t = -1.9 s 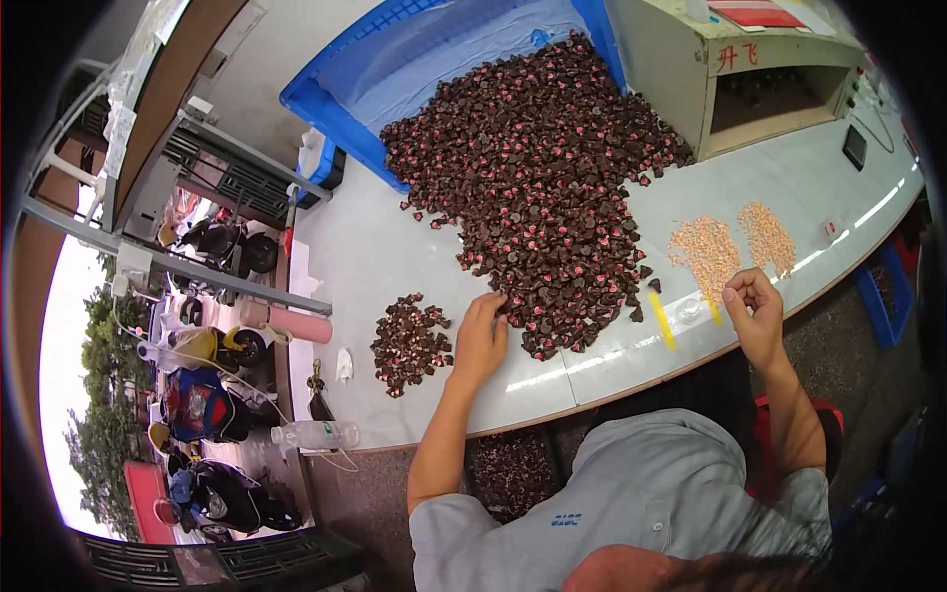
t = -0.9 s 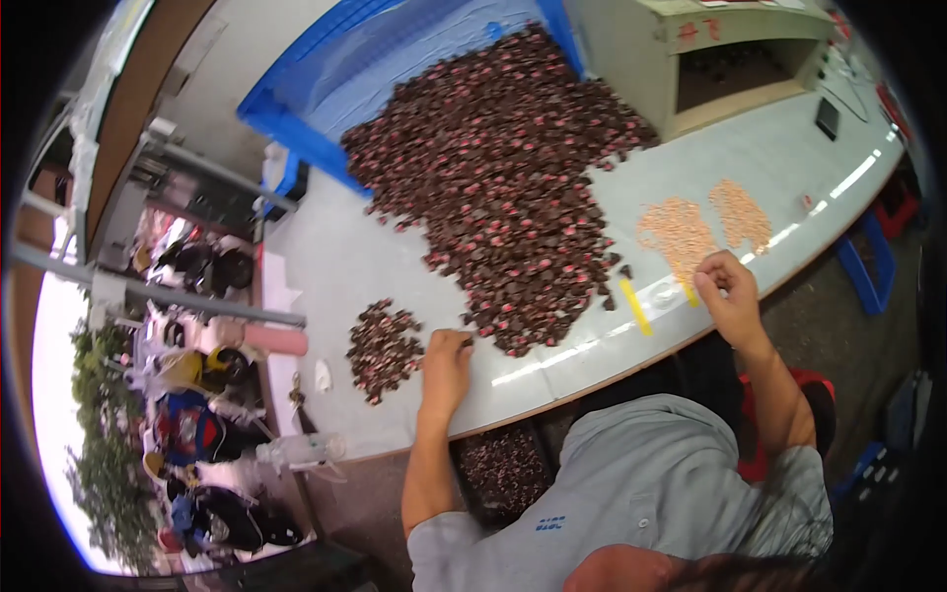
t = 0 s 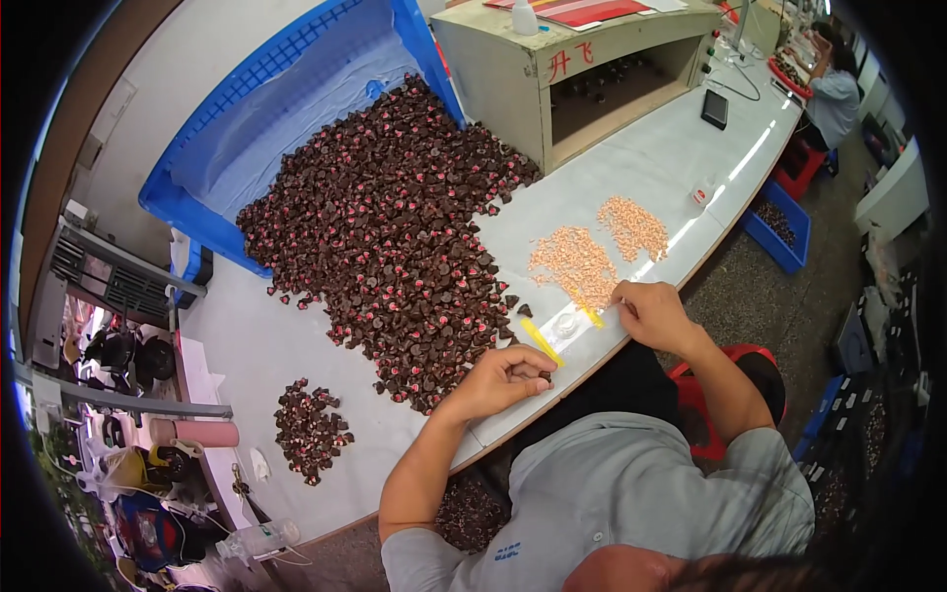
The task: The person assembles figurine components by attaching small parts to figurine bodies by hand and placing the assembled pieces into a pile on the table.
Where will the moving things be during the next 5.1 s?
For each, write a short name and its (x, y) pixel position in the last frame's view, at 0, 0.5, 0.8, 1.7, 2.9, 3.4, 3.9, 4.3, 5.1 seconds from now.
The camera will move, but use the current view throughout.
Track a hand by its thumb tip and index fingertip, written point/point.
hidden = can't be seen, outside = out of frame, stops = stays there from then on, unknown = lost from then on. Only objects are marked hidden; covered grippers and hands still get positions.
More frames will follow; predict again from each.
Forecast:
left hand: (546, 384)/(552, 369) (550, 388)/(557, 373) (552, 388)/(557, 374) (551, 382)/(558, 369) (554, 375)/(556, 372) (553, 368)/(558, 359) (550, 366)/(558, 355) stops
right hand: (625, 306)/(621, 301) (625, 310)/(621, 304) (615, 313)/(613, 305) (593, 347)/(598, 340) (566, 373)/(567, 367) (586, 322)/(592, 318) (588, 316)/(592, 313) (564, 359)/(569, 354) (647, 258)/(644, 258)

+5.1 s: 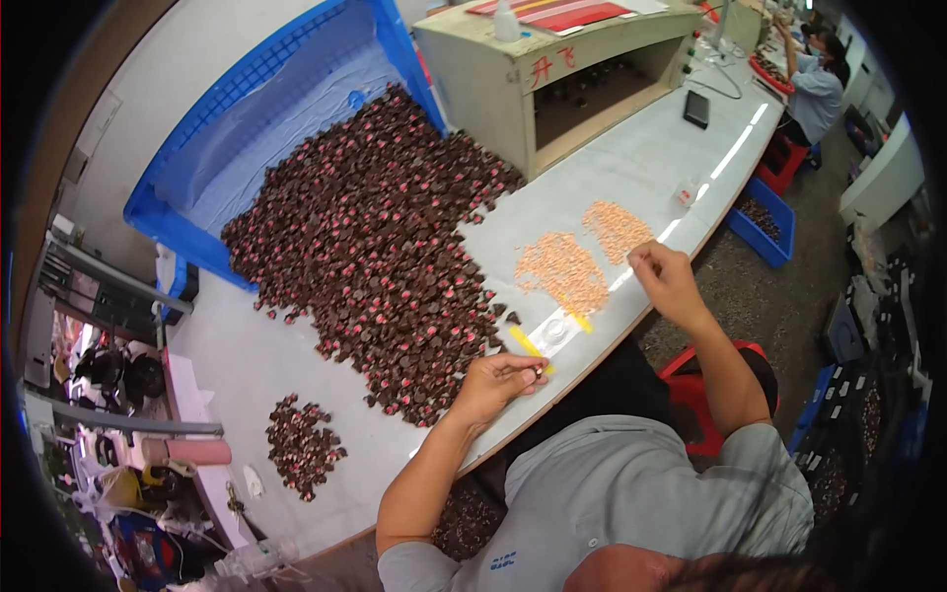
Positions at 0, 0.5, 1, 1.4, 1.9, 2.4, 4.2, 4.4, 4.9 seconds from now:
dark brown figurine body: (539, 371) (537, 374) (539, 377) (540, 377) (543, 379) (543, 377) (535, 373) (513, 362) (313, 411)
left hand: (535, 372)/(541, 362) (533, 375)/(539, 363) (536, 379)/(543, 367) (539, 379)/(542, 380) (540, 380)/(543, 375) (541, 377)/(547, 368) (528, 373)/(536, 366) (507, 364)/(514, 354) (313, 420)/(296, 409)
right hand: (633, 261)/(630, 261) (646, 262)/(646, 258) (623, 294)/(624, 289) (546, 378)/(546, 370) (557, 376)/(554, 368) (570, 343)/(575, 338) (548, 341)/(554, 328) (580, 297)/(584, 292) (595, 288)/(601, 286)

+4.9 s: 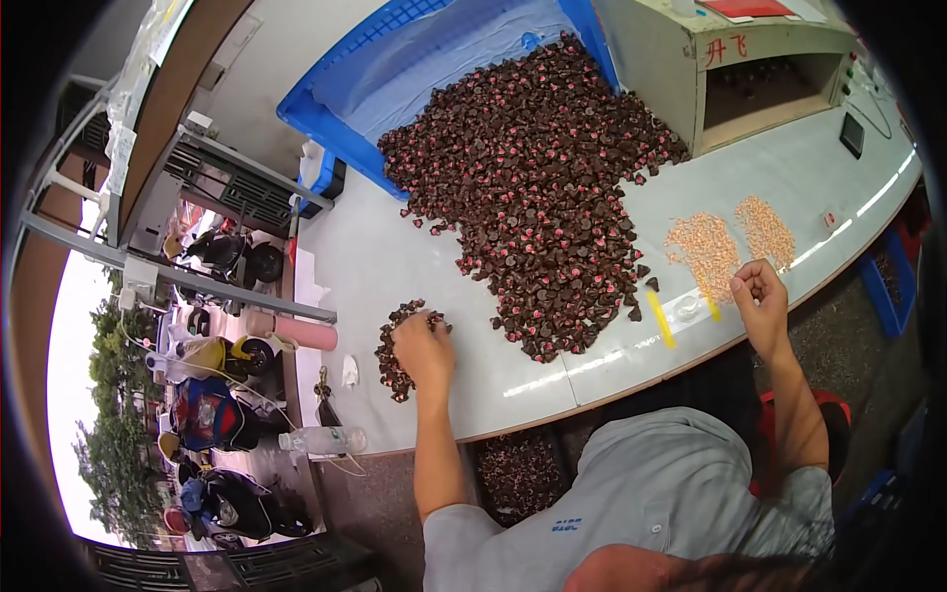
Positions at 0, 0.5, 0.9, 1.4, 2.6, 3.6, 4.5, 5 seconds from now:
dark brown figurine body: hidden hidden (614, 328) (658, 351) (667, 344) (648, 350) (662, 355) (664, 358)
left hand: (433, 327)/(419, 312) (474, 326)/(470, 316) (611, 333)/(622, 321) (655, 358)/(663, 348) (664, 351)/(665, 344) (654, 343)/(658, 337) (660, 355)/(663, 354) (662, 359)/(665, 361)
right hand: (734, 279)/(739, 279) (738, 281)/(740, 282) (741, 305)/(738, 299) (742, 309)/(743, 301) (671, 347)/(678, 346) (697, 344)/(700, 341) (669, 353)/(672, 344) (671, 361)/(674, 353)

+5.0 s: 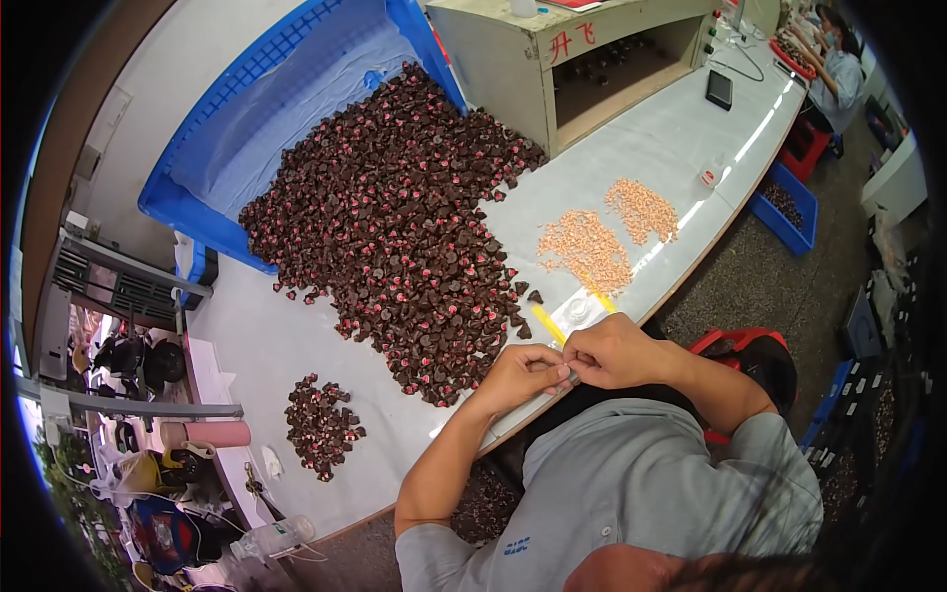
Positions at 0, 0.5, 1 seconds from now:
right hand: (576, 367)/(576, 359) (589, 343)/(590, 336) (598, 338)/(588, 329)

